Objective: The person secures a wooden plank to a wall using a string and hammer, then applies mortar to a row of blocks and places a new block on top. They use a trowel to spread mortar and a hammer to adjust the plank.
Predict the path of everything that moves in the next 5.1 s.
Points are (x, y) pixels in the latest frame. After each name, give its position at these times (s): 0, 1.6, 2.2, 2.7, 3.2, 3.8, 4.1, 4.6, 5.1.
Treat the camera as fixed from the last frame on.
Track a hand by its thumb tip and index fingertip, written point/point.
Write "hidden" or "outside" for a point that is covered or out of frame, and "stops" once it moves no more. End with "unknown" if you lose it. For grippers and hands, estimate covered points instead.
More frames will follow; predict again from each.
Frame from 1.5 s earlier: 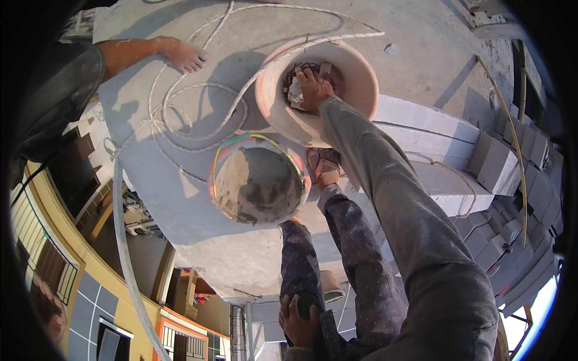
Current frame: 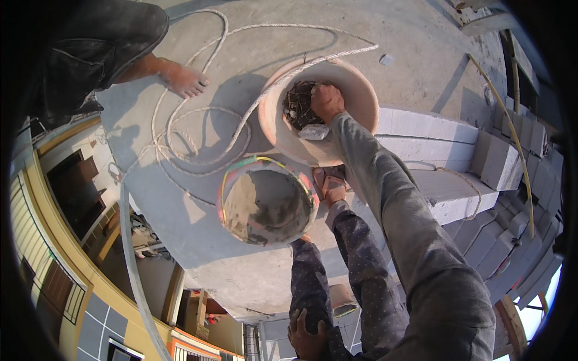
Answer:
left hand: (323, 323)/(306, 311) (325, 326)/(308, 313) (327, 322)/(310, 310) (326, 321)/(308, 309) (314, 323)/(313, 307) outside/(340, 353) outside outside/(371, 358) (371, 340)/(373, 328)
right hand: (314, 99)/(314, 94) (302, 102)/(306, 97) (307, 102)/(309, 102) (306, 100)/(308, 104) (300, 305)/(304, 294) (334, 358)/(336, 350) outside outside/(369, 359) (291, 291)/(289, 294)

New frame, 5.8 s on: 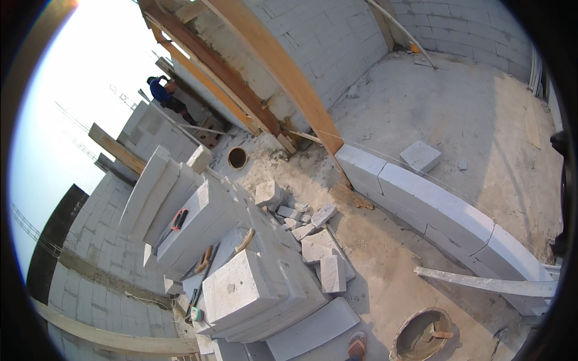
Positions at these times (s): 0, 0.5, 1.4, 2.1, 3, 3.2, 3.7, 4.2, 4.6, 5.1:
claw hammer with wooden handle: hidden hidden (376, 218) (349, 186) (334, 169) (333, 169) (332, 171) stops
steel nail: hidden hidden (282, 238) (335, 116) (344, 150) (344, 152) stops
left hand: outside outside/(295, 349) (288, 237)/(288, 239) (333, 119)/(336, 118) (340, 151)/(344, 150) (342, 152)/(346, 152) stops
right hand: outside outside (379, 237)/(392, 242) (336, 192)/(342, 206) (324, 164)/(326, 172) (324, 164)/(324, 171) (323, 164)/(323, 172) stops

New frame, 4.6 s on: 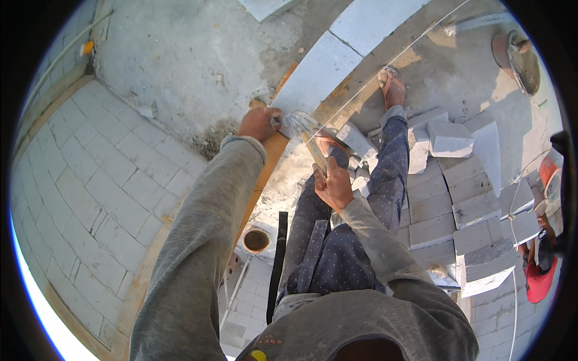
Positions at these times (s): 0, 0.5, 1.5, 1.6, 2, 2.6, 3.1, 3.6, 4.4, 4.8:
claw hammer with wooden handle: (312, 146) (316, 145) (311, 151) (309, 148) (309, 149) (304, 151) (315, 151) (304, 152) (360, 175) (345, 180)
left hand: (279, 127)/(279, 117) (280, 127)/(278, 121) (277, 128)/(279, 119) (276, 127)/(278, 119) (278, 127)/(278, 121) (266, 123)/(259, 114) (270, 124)/(255, 117) (271, 124)/(257, 116) (272, 122)/(266, 99) (219, 262)/(225, 252)
right hand: (315, 168)/(327, 168) (314, 169)/(324, 169) (309, 172)/(319, 171) (309, 172)/(319, 171) (306, 174)/(315, 173) (302, 174)/(310, 176) (303, 173)/(312, 171) (303, 175)/(311, 176) (353, 186)/(354, 192) (339, 186)/(339, 190)

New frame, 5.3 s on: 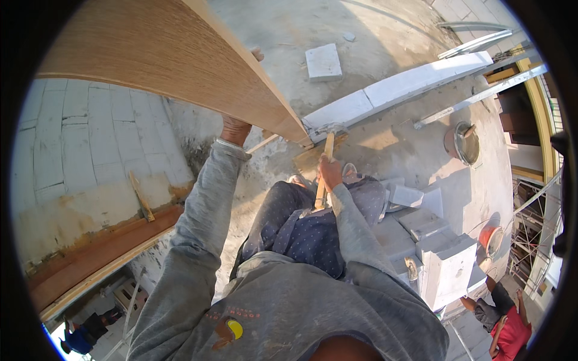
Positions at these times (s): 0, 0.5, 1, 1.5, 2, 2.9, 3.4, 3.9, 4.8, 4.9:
claw hammer with wooden handle: (327, 157) (333, 149) (333, 149) (336, 148) (334, 148) (335, 144) (346, 138) (330, 146) (340, 146) (341, 145)
left hand: (255, 80)/(245, 50) (216, 75)/(224, 54) (235, 74)/(239, 61) (248, 88)/(259, 80) (278, 116)/(292, 116) (278, 117)/(292, 117) (279, 119)/(291, 116) (282, 120)/(293, 117) (282, 124)/(279, 109) (276, 127)/(274, 116)
right hand: (323, 152)/(319, 161) (327, 152)/(325, 158) (328, 155)/(327, 154) (332, 152)/(330, 149) (333, 147)/(330, 147) (333, 147)/(332, 149) (335, 147)/(337, 150) (325, 149)/(330, 151) (336, 151)/(336, 154) (337, 152)/(337, 155)

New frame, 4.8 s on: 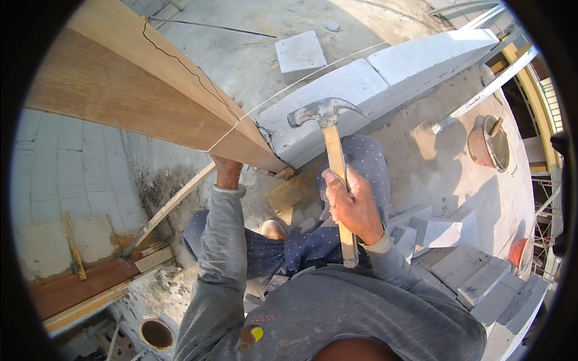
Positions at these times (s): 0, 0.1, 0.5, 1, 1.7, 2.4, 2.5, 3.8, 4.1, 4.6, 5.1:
claw hammer with wooden handle: (336, 162) (338, 161) (345, 159) (351, 158) (359, 155) (357, 163) (357, 162) (313, 160) (314, 157) (322, 151) (318, 158)
steel nail: hidden hidden hidden hidden (279, 181) (294, 171) (297, 168) hidden hidden hidden hidden
left hand: (220, 131)/(220, 108) (212, 138)/(211, 122) (275, 192)/(259, 174) (302, 164)/(258, 142) (294, 176)/(274, 182) (306, 173)/(285, 147) (308, 175)/(291, 147) (253, 113)/(250, 112) stops
right hand: (329, 173)/(329, 181) (330, 175)/(331, 182) (338, 178)/(338, 177) (345, 177)/(345, 175) (353, 175)/(354, 174) (351, 183)/(352, 177) (351, 181)/(351, 176) (309, 166)/(311, 171) (310, 157)/(310, 167) (319, 152)/(315, 166) (317, 152)/(314, 163)

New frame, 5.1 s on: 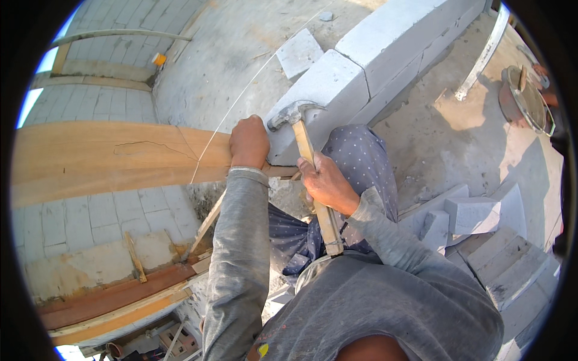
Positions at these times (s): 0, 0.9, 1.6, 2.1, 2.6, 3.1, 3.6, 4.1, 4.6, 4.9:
claw hammer with wooden handle: (308, 159) (314, 154) (340, 126) (314, 150) (330, 139) (314, 154) (325, 141) (315, 149) (322, 145) (317, 149)
left hand: (256, 129)/(255, 129) (245, 186)/(249, 184) (240, 151)/(250, 136) stops
right hand: (303, 154)/(307, 164) (306, 152)/(308, 163) (326, 127)/(327, 139) (312, 140)/(315, 153) (321, 133)/(323, 147) (315, 142)/(316, 155) (316, 139)/(319, 153) (315, 142)/(318, 155) (312, 144)/(315, 157) (309, 147)/(314, 160)

